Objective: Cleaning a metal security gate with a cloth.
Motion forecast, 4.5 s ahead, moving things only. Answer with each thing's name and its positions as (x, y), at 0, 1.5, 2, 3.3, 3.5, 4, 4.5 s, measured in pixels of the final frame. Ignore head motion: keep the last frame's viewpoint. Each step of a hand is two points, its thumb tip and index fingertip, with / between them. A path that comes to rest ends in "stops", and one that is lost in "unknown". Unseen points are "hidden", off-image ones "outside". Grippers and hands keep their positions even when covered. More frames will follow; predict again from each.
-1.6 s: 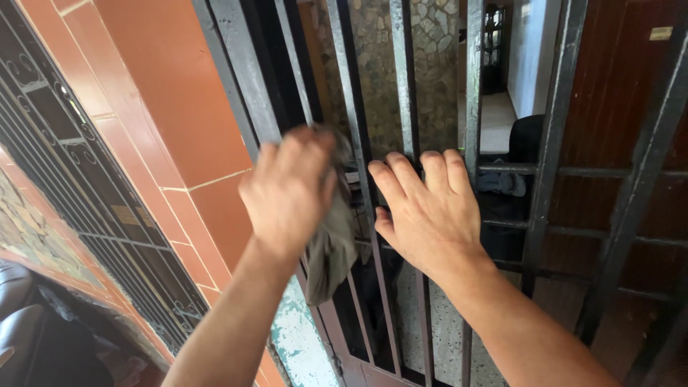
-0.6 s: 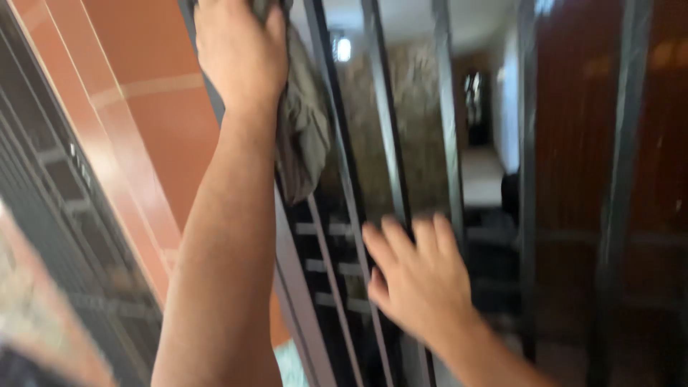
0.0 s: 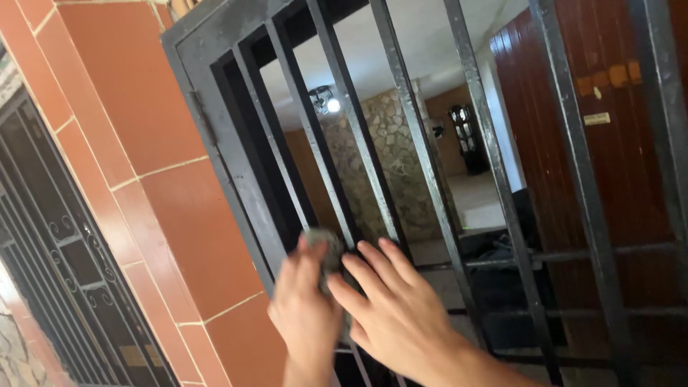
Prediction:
olive green cloth: (328, 258) (322, 273) (348, 336) outside outside (378, 368) outside
left hand: (334, 271)/(323, 243) (324, 263)/(311, 241) (346, 314)/(329, 296) (364, 342)/(343, 317) outside/(367, 379) (388, 374)/(360, 359) outside
right hand: (356, 323)/(339, 275) (354, 366)/(333, 266) (373, 386)/(326, 274) (368, 313)/(330, 276) (367, 344)/(329, 280) outside/(364, 373) outside

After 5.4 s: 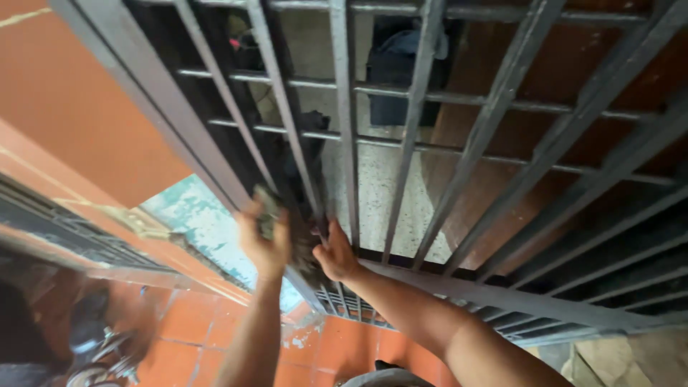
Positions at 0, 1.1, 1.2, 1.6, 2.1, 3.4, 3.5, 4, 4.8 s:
olive green cloth: (285, 231) (250, 192) (272, 221) (274, 223) (302, 269) (320, 295) (318, 295) (322, 297) (328, 301)
left hand: (281, 210)/(262, 202) (251, 190)/(234, 179) (272, 216)/(263, 206) (268, 209)/(256, 195) (295, 256)/(285, 238) (311, 274)/(301, 251) (308, 272)/(295, 248) (299, 281)/(296, 256) (341, 318)/(330, 279)
right hand: (316, 250)/(316, 217) (315, 259)/(315, 225) (313, 257)/(313, 225) (314, 258)/(312, 226) (314, 263)/(309, 227) (322, 302)/(319, 268) (314, 303)/(316, 280) (324, 299)/(326, 275) (334, 291)/(329, 275)

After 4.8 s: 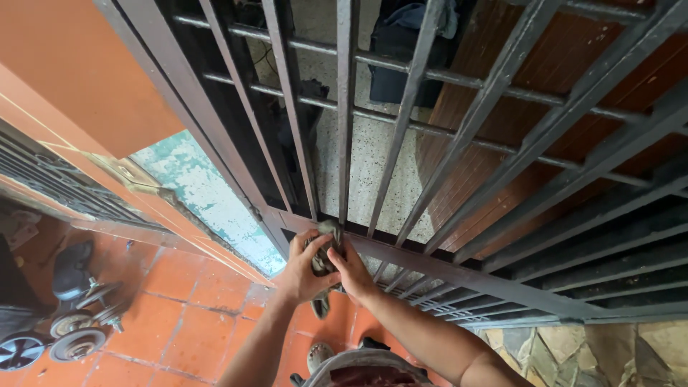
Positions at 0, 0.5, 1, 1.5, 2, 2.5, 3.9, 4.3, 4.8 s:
olive green cloth: (325, 258) (332, 237) (323, 237) (325, 231) (347, 232) (347, 237) (364, 245) (368, 237) (366, 228)
left hand: (336, 275)/(329, 236) (326, 245)/(321, 211) (321, 249)/(316, 220) (319, 245)/(320, 221) (338, 245)/(347, 212) (340, 241)/(343, 221) (364, 257)/(359, 231) (372, 232)/(360, 211) (370, 241)/(361, 220)
right hand: (331, 249)/(327, 234) (330, 260)/(341, 234) (348, 246)/(379, 207) (348, 241)/(369, 207) (344, 245)/(362, 211) (343, 251)/(363, 211) (382, 258)/(395, 242) (398, 231)/(418, 202) (404, 224)/(406, 206)

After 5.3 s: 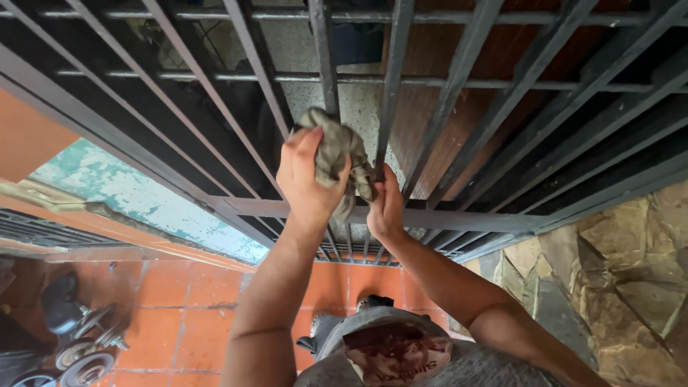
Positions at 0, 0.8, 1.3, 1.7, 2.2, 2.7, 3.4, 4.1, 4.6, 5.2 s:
olive green cloth: (340, 159) (338, 172) (337, 182) (360, 193) (355, 217) (360, 214) (366, 208) (355, 214) (365, 217) (362, 215)
left hand: (343, 150)/(318, 128) (342, 173)/(315, 154) (345, 183)/(324, 164) (361, 218)/(365, 185) (351, 226)/(357, 216) (355, 225)/(361, 197) (365, 220)/(367, 185) (346, 221)/(344, 195) (363, 217)/(368, 186) (356, 223)/(362, 197)
right hand: (380, 182)/(381, 162) (375, 182)/(377, 162) (375, 180)/(375, 162) (384, 197)/(380, 167) (376, 193)/(378, 168) (375, 191)/(382, 168) (377, 189)/(380, 167) stops

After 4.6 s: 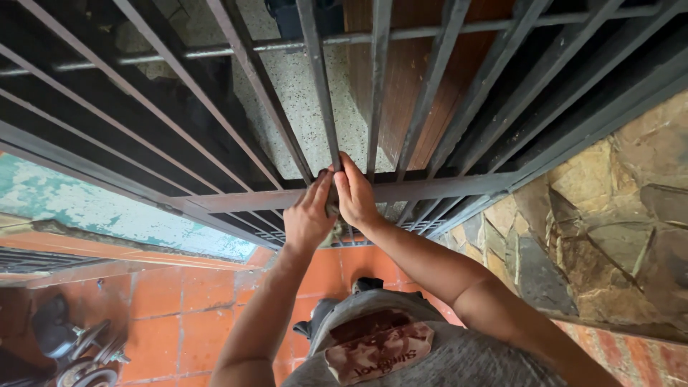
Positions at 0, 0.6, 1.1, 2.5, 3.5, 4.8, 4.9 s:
olive green cloth: (331, 204) (327, 202) (354, 200) (372, 205) (386, 163) (374, 183) (372, 192)
left hand: (330, 204)/(328, 173) (323, 212)/(323, 184) (346, 213)/(345, 190) (357, 218)/(370, 196) (376, 164)/(380, 145) (358, 173)/(365, 165) (358, 193)/(365, 184)
right hand: (338, 172)/(337, 152) (341, 173)/(341, 149) (384, 174)/(391, 155) (390, 188)/(404, 163) (391, 188)/(398, 170) stops

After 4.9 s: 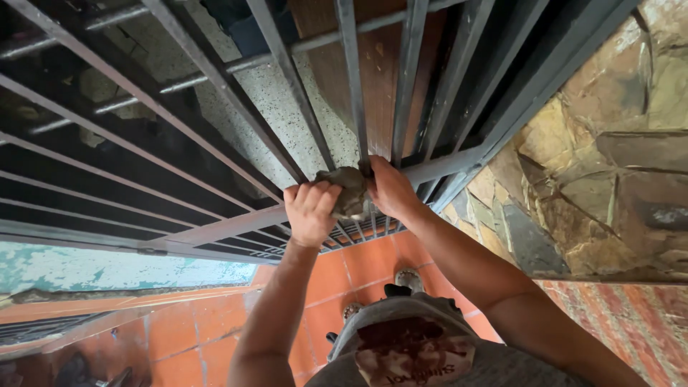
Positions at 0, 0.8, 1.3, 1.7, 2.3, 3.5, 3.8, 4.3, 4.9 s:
olive green cloth: (347, 191) (355, 206) (361, 168) (353, 169) (349, 173) (343, 162) (354, 162) (367, 186) (379, 136)
left hand: (334, 195)/(337, 185) (328, 212)/(330, 189) (358, 194)/(350, 175) (341, 176)/(308, 141) (312, 166)/(331, 144) (305, 165)/(332, 137) (309, 164)/(334, 142) (324, 166)/(338, 158) (326, 168)/(338, 162)
right hand: (368, 181)/(367, 161) (366, 206)/(369, 189) (369, 168)/(382, 138) (368, 174)/(377, 141) (363, 163)/(370, 140) (346, 154)/(355, 149) (360, 152)/(368, 147) (376, 177)/(383, 173) (399, 116)/(419, 102)

